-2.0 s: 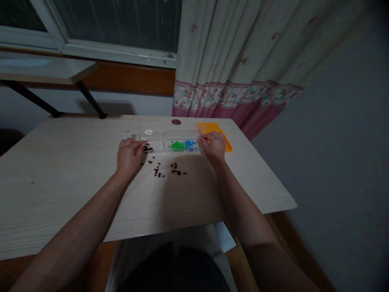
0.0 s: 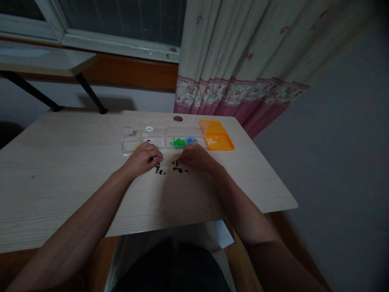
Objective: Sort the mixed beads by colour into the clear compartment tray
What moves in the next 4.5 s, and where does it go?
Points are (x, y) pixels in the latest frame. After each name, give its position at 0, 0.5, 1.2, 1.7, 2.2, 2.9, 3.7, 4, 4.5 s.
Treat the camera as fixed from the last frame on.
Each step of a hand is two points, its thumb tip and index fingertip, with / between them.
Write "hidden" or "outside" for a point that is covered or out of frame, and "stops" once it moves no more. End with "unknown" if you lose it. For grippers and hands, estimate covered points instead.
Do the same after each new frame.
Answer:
left hand: (161, 159)/(161, 160) (162, 159)/(164, 160) (165, 159)/(167, 159) (167, 153)/(164, 162) (140, 137)/(141, 143) (133, 135)/(130, 144) (168, 152)/(168, 157) (165, 150)/(166, 152) (131, 136)/(133, 142)
right hand: (181, 161)/(179, 161) (179, 158)/(178, 159) (175, 153)/(174, 154) (169, 156)/(166, 156) (175, 159)/(175, 159) (175, 156)/(174, 157) (171, 153)/(167, 153) (175, 151)/(170, 150) (181, 154)/(180, 154)

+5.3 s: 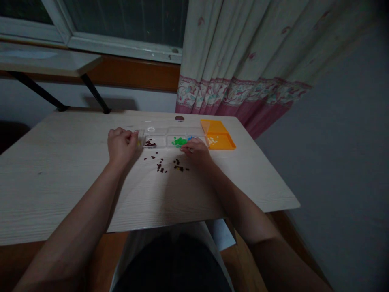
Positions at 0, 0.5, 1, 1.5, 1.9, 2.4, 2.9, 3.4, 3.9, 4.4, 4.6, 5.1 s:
small yellow bead: hidden hidden hidden hidden hidden hidden hidden (173, 149) (168, 150) (156, 143) hidden hidden
left hand: (138, 133)/(135, 142) (169, 148)/(170, 157) (167, 147)/(166, 149) (131, 133)/(129, 138) (130, 136)/(127, 138) (136, 137)/(134, 138) (152, 142)/(151, 144) (168, 150)/(171, 151) (169, 151)/(170, 154) (154, 141)/(154, 145) (137, 138)/(137, 142) (129, 134)/(126, 140)
right hand: (181, 149)/(181, 149) (171, 151)/(169, 152) (175, 150)/(171, 149) (185, 142)/(181, 141) (186, 142)/(182, 140) (188, 152)/(187, 153) (188, 156)/(185, 159) (175, 149)/(173, 149) (173, 152)/(168, 151) (174, 157)/(171, 157) (179, 165)/(178, 165) (182, 168)/(178, 168)

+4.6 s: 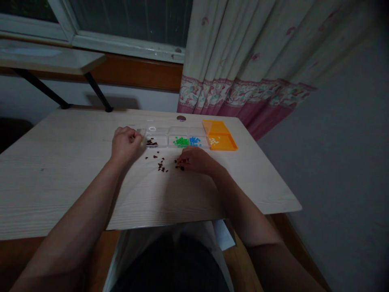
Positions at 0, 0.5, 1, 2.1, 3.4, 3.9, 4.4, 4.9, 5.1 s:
small yellow bead: hidden hidden hidden (170, 151) (133, 139) hidden hidden hidden hidden
left hand: (139, 136)/(139, 141) (131, 132)/(128, 139) (134, 131)/(131, 139) (169, 150)/(169, 154) (133, 136)/(129, 140) (136, 134)/(133, 138) (168, 151)/(164, 156) (170, 154)/(166, 159) (172, 156)/(171, 158)
right hand: (180, 164)/(179, 165) (183, 168)/(179, 168) (182, 167)/(178, 168) (174, 154)/(171, 153) (182, 164)/(179, 165) (180, 160)/(179, 161) (184, 163)/(181, 165) (181, 160)/(180, 163) (180, 157)/(179, 159)

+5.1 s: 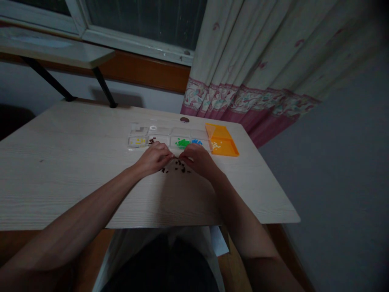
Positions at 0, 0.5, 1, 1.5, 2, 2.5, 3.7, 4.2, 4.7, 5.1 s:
dark brown bead: (177, 157) (164, 148) (152, 140) hidden hidden hidden hidden hidden hidden hidden
dark brown bead: hidden hidden hidden (178, 158) (174, 151) (168, 144) hidden hidden hidden hidden
dark brown bead: hidden hidden hidden hidden hidden hidden (178, 160) (172, 153) (169, 146) (160, 139)
left hand: (173, 157)/(172, 160) (163, 146)/(162, 151) (152, 136)/(151, 145) (150, 136)/(150, 136) (173, 151)/(173, 158) (169, 145)/(168, 147) (152, 135)/(151, 140) (171, 151)/(170, 156) (168, 147)/(168, 148) (159, 139)/(157, 143)
right hand: (181, 158)/(180, 160) (181, 159)/(179, 160) (180, 162)/(178, 163) (181, 159)/(179, 160) (176, 152)/(175, 153) (176, 154)/(173, 150) (180, 161)/(179, 161) (174, 155)/(173, 155) (180, 155)/(179, 156) (183, 162)/(182, 162)

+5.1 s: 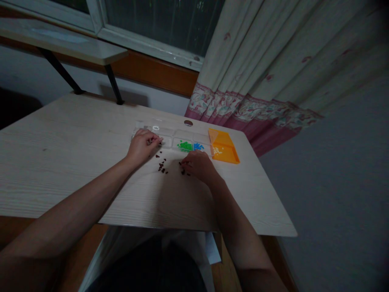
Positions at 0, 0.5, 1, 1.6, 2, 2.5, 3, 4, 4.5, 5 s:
dark brown bead: hidden (180, 164) (181, 160) (177, 152) (176, 155) (165, 141) hidden hidden hidden hidden
dark brown bead: hidden hidden hidden hidden hidden hidden (167, 171) (174, 154) (171, 147) hidden
left hand: (162, 139)/(159, 142) (159, 137)/(157, 140) (156, 136)/(158, 135) (174, 158)/(179, 152) (174, 157)/(175, 155) (165, 142)/(163, 143) (158, 136)/(156, 141) (172, 152)/(171, 156) (171, 148)/(170, 151) (155, 135)/(153, 137)
right hand: (183, 165)/(182, 164) (182, 162)/(182, 164) (185, 160)/(183, 162) (179, 152)/(178, 155) (176, 154)/(175, 156) (172, 165)/(170, 165) (170, 172)/(168, 172) (176, 155)/(175, 156) (177, 155)/(175, 154) (167, 171)/(164, 170)

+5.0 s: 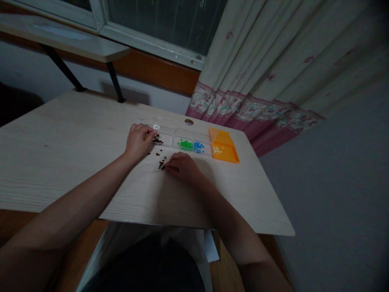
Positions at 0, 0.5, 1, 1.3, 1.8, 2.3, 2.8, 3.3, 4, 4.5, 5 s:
dark brown bead: hidden hidden hidden (162, 167) (167, 162) (172, 153) (162, 137) hidden hidden hidden hidden
dark brown bead: hidden hidden hidden hidden hidden hidden hidden (165, 160) (173, 151) (173, 149) (164, 137)
left hand: (156, 133)/(154, 135) (155, 133)/(154, 134) (155, 133)/(155, 134) (155, 133)/(156, 134) (166, 144)/(166, 145) (171, 154)/(170, 156) (160, 136)/(160, 138) (158, 135)/(158, 136) (162, 139)/(164, 138) (173, 148)/(172, 155) (164, 136)/(165, 143)
right hand: (167, 169)/(164, 168) (166, 168)/(163, 166) (164, 168)/(163, 167) (164, 169)/(163, 168) (168, 164)/(168, 164) (174, 156)/(173, 155) (167, 163)/(163, 159) (166, 161)/(165, 161) (175, 150)/(173, 151) (176, 149)/(173, 148) (168, 157)/(167, 153)

